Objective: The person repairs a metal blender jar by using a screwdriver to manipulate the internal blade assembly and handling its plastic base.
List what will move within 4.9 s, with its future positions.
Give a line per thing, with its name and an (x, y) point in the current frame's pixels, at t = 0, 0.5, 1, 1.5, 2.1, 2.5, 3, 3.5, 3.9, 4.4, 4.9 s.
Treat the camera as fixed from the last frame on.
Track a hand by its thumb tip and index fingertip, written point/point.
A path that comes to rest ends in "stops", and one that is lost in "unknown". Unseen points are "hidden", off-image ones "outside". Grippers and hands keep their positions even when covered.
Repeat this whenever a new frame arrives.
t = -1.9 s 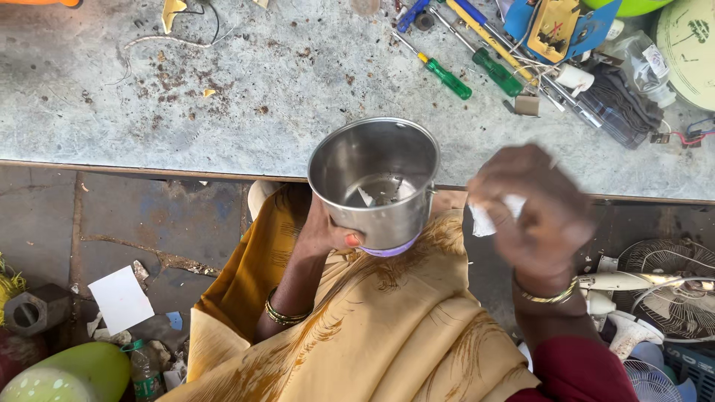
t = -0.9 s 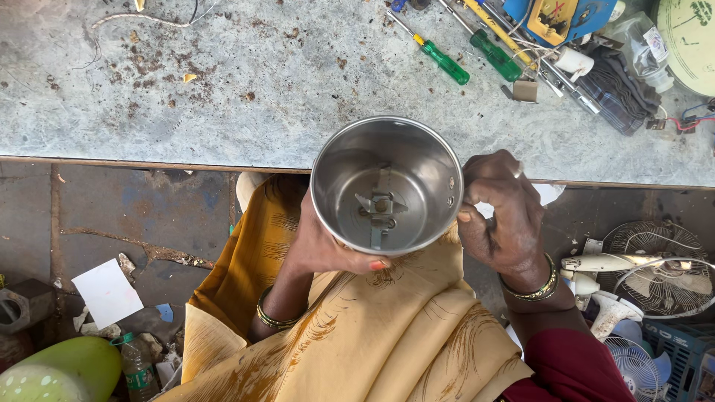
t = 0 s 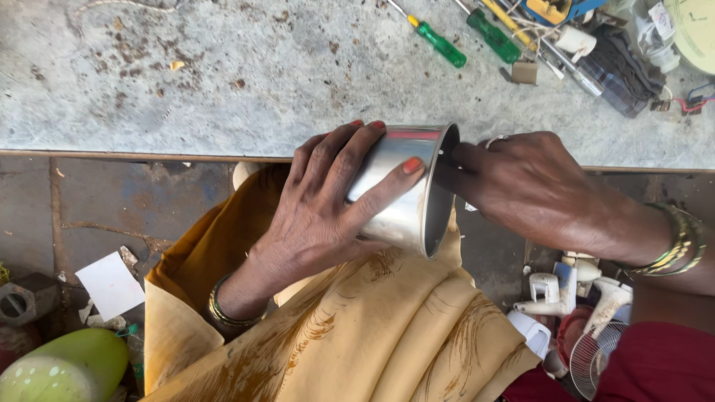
steel blender jar with purple base: (402, 188) (405, 182) (411, 188) (355, 166) (358, 175) (366, 170) stops
left hand: (402, 257)/(419, 167) (387, 243)/(419, 147) (393, 249)/(415, 149) (312, 186)/(359, 146) (323, 198)/(352, 140) (349, 211)/(343, 133) (346, 208)/(336, 133) (345, 213)/(337, 134) (346, 213)/(339, 134) (345, 209)/(338, 132) (344, 214)/(344, 133)
right hand: (482, 165)/(441, 162) (486, 164)/(452, 153) (495, 187)/(460, 181) (443, 171)/(449, 160) (418, 165)/(422, 152) (428, 162)/(442, 155) (434, 155)/(440, 149) (443, 151)/(451, 137) (437, 161)/(442, 153) (437, 151)/(451, 128) (433, 158)/(443, 149)

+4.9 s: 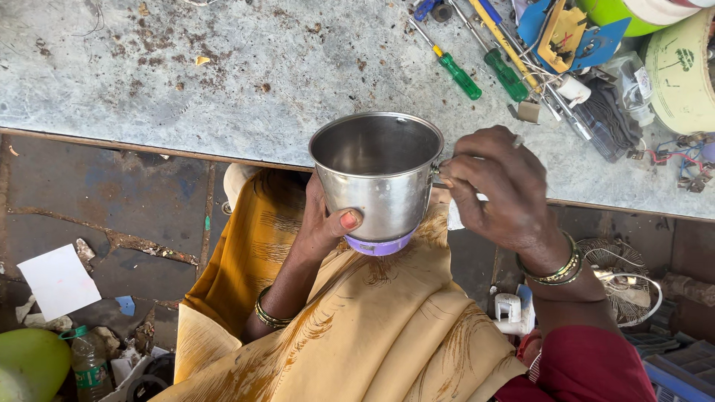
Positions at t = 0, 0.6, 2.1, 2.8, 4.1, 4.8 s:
steel blender jar with purple base: (375, 182) (379, 182) (382, 184) (383, 192) stops
left hand: (357, 218)/(355, 145) (362, 216)/(352, 142) (366, 217)/(355, 141) (367, 207)/(359, 143) stops
right hand: (443, 173)/(454, 166) (438, 171)/(458, 173) (448, 182)/(459, 171) (454, 196)/(458, 194) (436, 191)/(460, 182) (437, 194)/(463, 177)

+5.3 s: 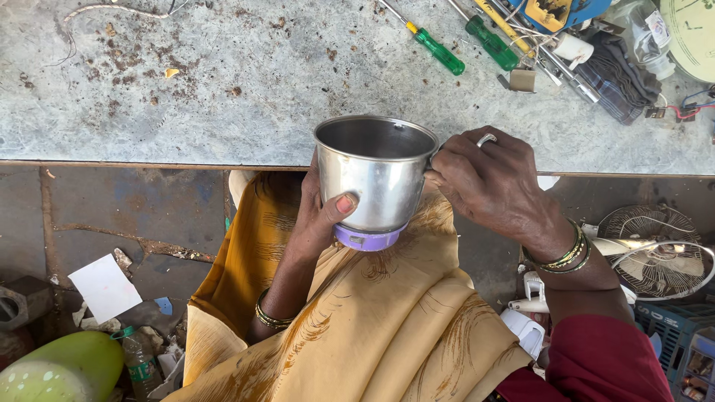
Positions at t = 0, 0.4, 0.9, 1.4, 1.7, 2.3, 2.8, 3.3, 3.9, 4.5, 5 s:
steel blender jar with purple base: (374, 182) (373, 182) (370, 179) (372, 183) (384, 217) (401, 247) (404, 254) (405, 255) (406, 254) stops
left hand: (350, 201)/(347, 135) (345, 202)/(346, 136) (355, 211)/(332, 131) (371, 247)/(325, 137) (384, 286)/(339, 170) (394, 287)/(354, 202) (397, 307)/(341, 211) (394, 310)/(345, 208) (394, 303)/(365, 211) (390, 303)/(364, 207) (397, 301)/(364, 202)
right hand: (428, 174)/(445, 164) (450, 163)/(468, 158) (458, 172)/(468, 155) (444, 188)/(448, 173) (474, 209)/(467, 184) (475, 222)/(479, 208) (507, 220)/(498, 201) (491, 237)/(494, 200) (487, 227)/(475, 213) (484, 220)/(475, 209) (496, 225)/(489, 207)

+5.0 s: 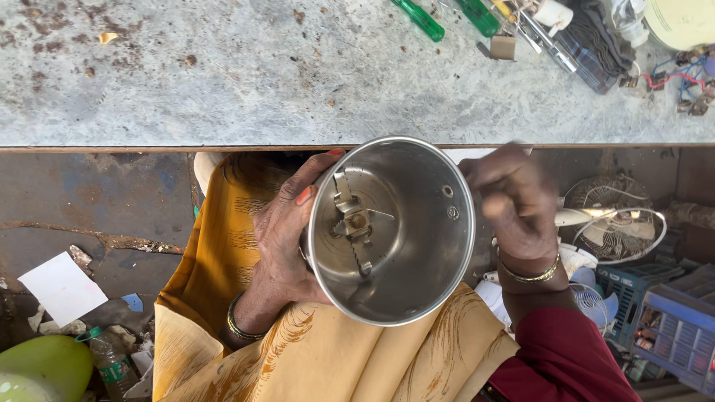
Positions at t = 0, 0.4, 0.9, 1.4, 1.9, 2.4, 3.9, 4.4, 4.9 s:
steel blender jar with purple base: (388, 230) (379, 199) (362, 131) (364, 143) (366, 139) (364, 134) (358, 134) (380, 95) (384, 98)
left hand: (379, 285)/(343, 178) (372, 277)/(342, 135) (311, 131)/(284, 68) (309, 101)/(335, 81) (316, 100)/(332, 82) (312, 95)/(332, 87) (312, 101)/(318, 83) (330, 56)/(322, 30) (412, 162)/(352, 99)
right hand: (486, 204)/(479, 183) (428, 233)/(425, 227) (398, 184)/(382, 179) (362, 186)/(358, 173) (378, 180)/(371, 157) (375, 179)/(369, 154) (373, 179)/(374, 159) (411, 103)/(404, 81) (405, 76)/(401, 70)

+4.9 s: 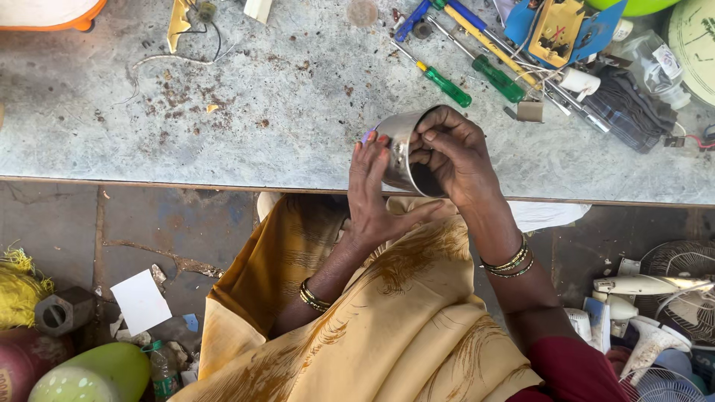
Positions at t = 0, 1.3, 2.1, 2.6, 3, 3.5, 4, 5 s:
left hand: (437, 203)/(385, 149) (426, 186)/(389, 131) (426, 194)/(402, 130) (425, 195)/(404, 127) (427, 194)/(406, 124) (428, 196)/(398, 121) (428, 199)/(415, 128) (425, 198)/(414, 132)
right hand: (428, 133)/(425, 128) (410, 144)/(403, 141) (417, 138)/(413, 138) (422, 140)/(421, 137) (417, 137)/(415, 143) (421, 143)/(421, 141) (429, 137)/(425, 136) (430, 148)/(426, 139)

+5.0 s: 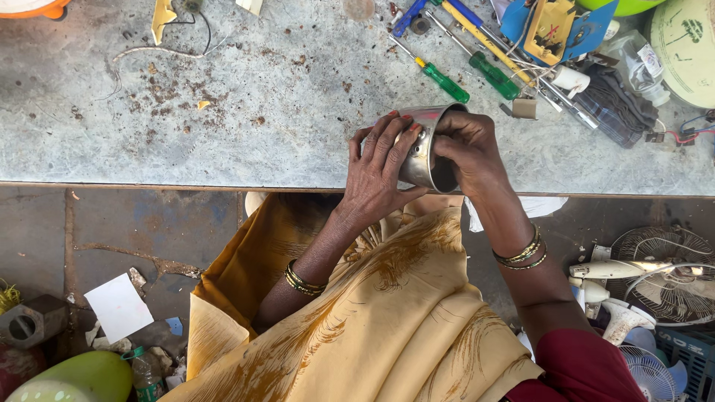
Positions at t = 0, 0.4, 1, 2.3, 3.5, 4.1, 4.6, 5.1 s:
steel blender jar with purple base: (423, 147) (423, 149) (434, 134) (420, 141) (429, 143) outside outside outside
left hand: (424, 193)/(415, 126) (426, 197)/(408, 124) (425, 185)/(414, 147) (399, 185)/(358, 140) (393, 182)/(368, 133) (342, 166)/(286, 146) (294, 94)/(238, 62) (272, 10)/outside
right hand: (431, 142)/(427, 133) (438, 139)/(436, 139) (417, 177)/(422, 173) (402, 219)/(381, 194) (404, 208)/(387, 188) (313, 66)/(277, 26) (425, 93)/(428, 72) (428, 85)/(425, 71)

